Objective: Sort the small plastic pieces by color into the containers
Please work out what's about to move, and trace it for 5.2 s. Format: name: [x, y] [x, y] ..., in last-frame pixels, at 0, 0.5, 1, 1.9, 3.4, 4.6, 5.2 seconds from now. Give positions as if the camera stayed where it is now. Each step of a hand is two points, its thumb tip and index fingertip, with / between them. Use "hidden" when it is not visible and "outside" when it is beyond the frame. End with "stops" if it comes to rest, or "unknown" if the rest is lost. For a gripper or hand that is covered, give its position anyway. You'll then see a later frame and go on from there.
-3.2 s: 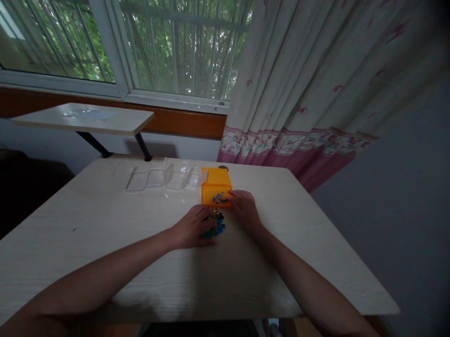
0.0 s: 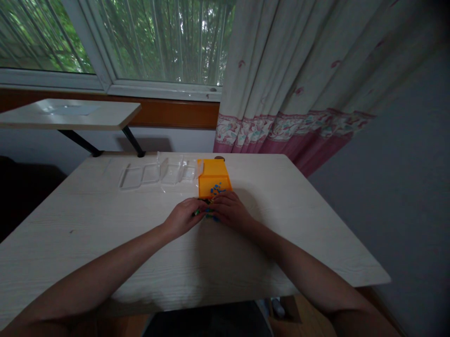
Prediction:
left hand: [205, 212]/[206, 209] [205, 212]/[208, 209] [206, 217]/[206, 213] [205, 211]/[206, 209] [205, 209]/[209, 207] [209, 220]/[210, 218] [205, 210]/[206, 202]
right hand: [212, 214]/[207, 208] [216, 205]/[215, 204] [227, 189]/[226, 190] [225, 192]/[222, 189] [221, 193]/[220, 192] [231, 189]/[224, 184] [216, 206]/[211, 200]

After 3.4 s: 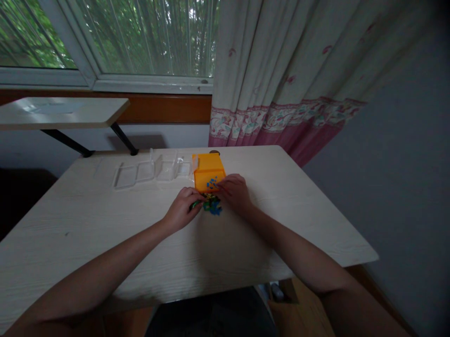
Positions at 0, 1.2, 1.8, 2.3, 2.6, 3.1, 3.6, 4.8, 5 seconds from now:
left hand: [202, 203]/[206, 201] [206, 214]/[207, 212] [202, 204]/[203, 196] [201, 206]/[205, 193] [201, 207]/[207, 195] [204, 210]/[211, 197] [209, 218]/[215, 210] [210, 219]/[211, 215] [210, 221]/[212, 215]
right hand: [218, 187]/[216, 186] [227, 182]/[220, 177] [212, 200]/[208, 194] [208, 208]/[203, 204] [208, 207]/[203, 206] [220, 186]/[219, 185] [223, 181]/[221, 179] [220, 183]/[219, 182] [220, 183]/[218, 182]

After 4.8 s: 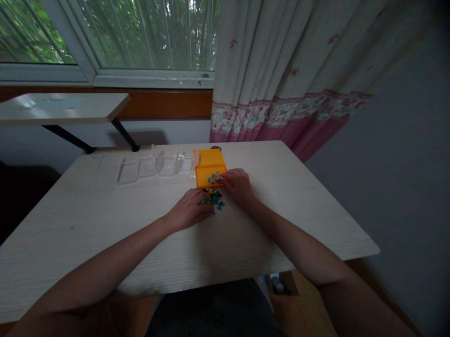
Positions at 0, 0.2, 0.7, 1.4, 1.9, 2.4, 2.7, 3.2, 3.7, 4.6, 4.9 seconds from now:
pile of small multicolored plastic pieces: [215, 198] [215, 198] [214, 197] [209, 199] [209, 199] [209, 199] [214, 198] [213, 198] [206, 197] stops
left hand: [212, 214]/[213, 209] [212, 215]/[214, 210] [212, 211]/[210, 211] [201, 196]/[200, 196] [203, 199]/[203, 191] [205, 202]/[209, 195] [209, 211]/[209, 205] [208, 207]/[206, 204] [205, 199]/[202, 199] [204, 201]/[204, 192] [205, 201]/[205, 192]
right hand: [222, 179]/[221, 177] [222, 179]/[220, 177] [221, 179]/[220, 178] [210, 198]/[204, 192] [209, 201]/[205, 199] [221, 178]/[219, 177] [222, 176]/[221, 176] [220, 178]/[218, 178] [213, 193]/[208, 190] [209, 203]/[205, 199] [209, 203]/[207, 201]

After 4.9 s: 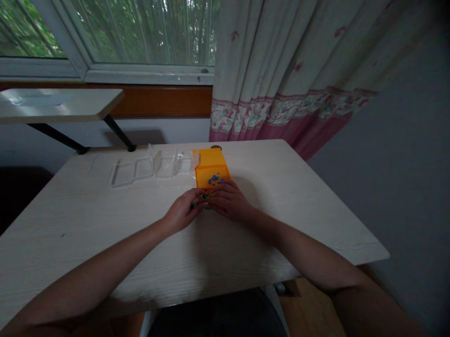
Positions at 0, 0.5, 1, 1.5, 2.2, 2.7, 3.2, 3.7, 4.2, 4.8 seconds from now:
pile of small multicolored plastic pieces: [205, 199] [205, 199] [213, 202] [214, 202] [214, 202] [214, 202] [214, 201] [215, 202] [214, 202] [210, 205]
left hand: [205, 204]/[205, 195] [205, 202]/[206, 192] [209, 212]/[213, 202] [210, 216]/[222, 209] [210, 214]/[211, 213] [212, 221]/[217, 213] [212, 219]/[211, 216] [212, 221]/[215, 210] [210, 212]/[209, 211] [204, 198]/[203, 200]
right hand: [210, 206]/[207, 203] [212, 198]/[211, 195] [219, 179]/[220, 180] [221, 179]/[219, 175] [220, 180]/[218, 176] [220, 180]/[218, 177] [220, 180]/[217, 177] [220, 180]/[218, 177] [220, 181]/[217, 178] [208, 202]/[205, 197]

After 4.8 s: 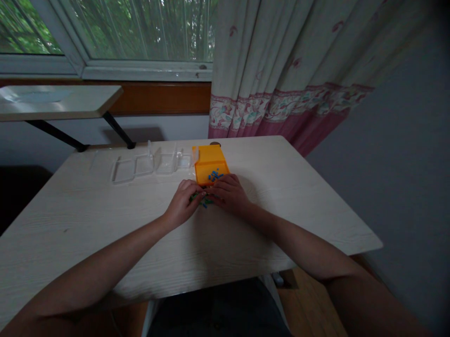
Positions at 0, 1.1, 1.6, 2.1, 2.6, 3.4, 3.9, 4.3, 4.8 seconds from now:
pile of small multicolored plastic pieces: [205, 199] [205, 199] [205, 199] [213, 195] stops
left hand: [204, 193]/[203, 195] [202, 194]/[203, 194] [202, 202]/[202, 201] [204, 207]/[204, 204] [204, 203]/[203, 202] [201, 193]/[202, 195] [202, 196]/[205, 192] [205, 204]/[208, 197] [206, 205]/[210, 200]
right hand: [208, 197]/[205, 192] [219, 178]/[218, 178] [221, 176]/[220, 177] [220, 176]/[220, 178] [217, 181]/[216, 180] [211, 193]/[209, 192] [219, 176]/[220, 178] stops

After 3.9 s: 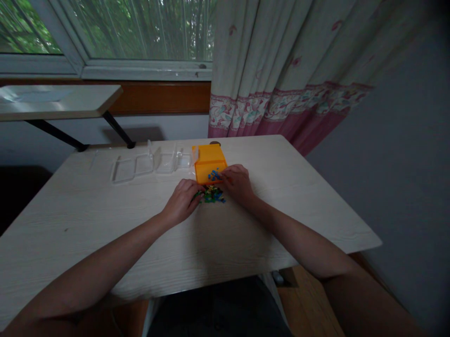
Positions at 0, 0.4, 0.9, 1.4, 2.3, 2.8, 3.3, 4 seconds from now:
left hand: [202, 196]/[205, 192] [205, 203]/[208, 196] [206, 204]/[210, 200] [205, 203]/[211, 204] [204, 198]/[204, 198] [201, 192]/[200, 196] [201, 192]/[202, 196] [199, 198]/[207, 197]
right hand: [219, 175]/[220, 177] [219, 176]/[220, 178] [218, 177]/[218, 178] [218, 177]/[218, 179] [214, 186]/[211, 184] [206, 199]/[202, 196] [209, 195]/[206, 194] [220, 172]/[221, 174]

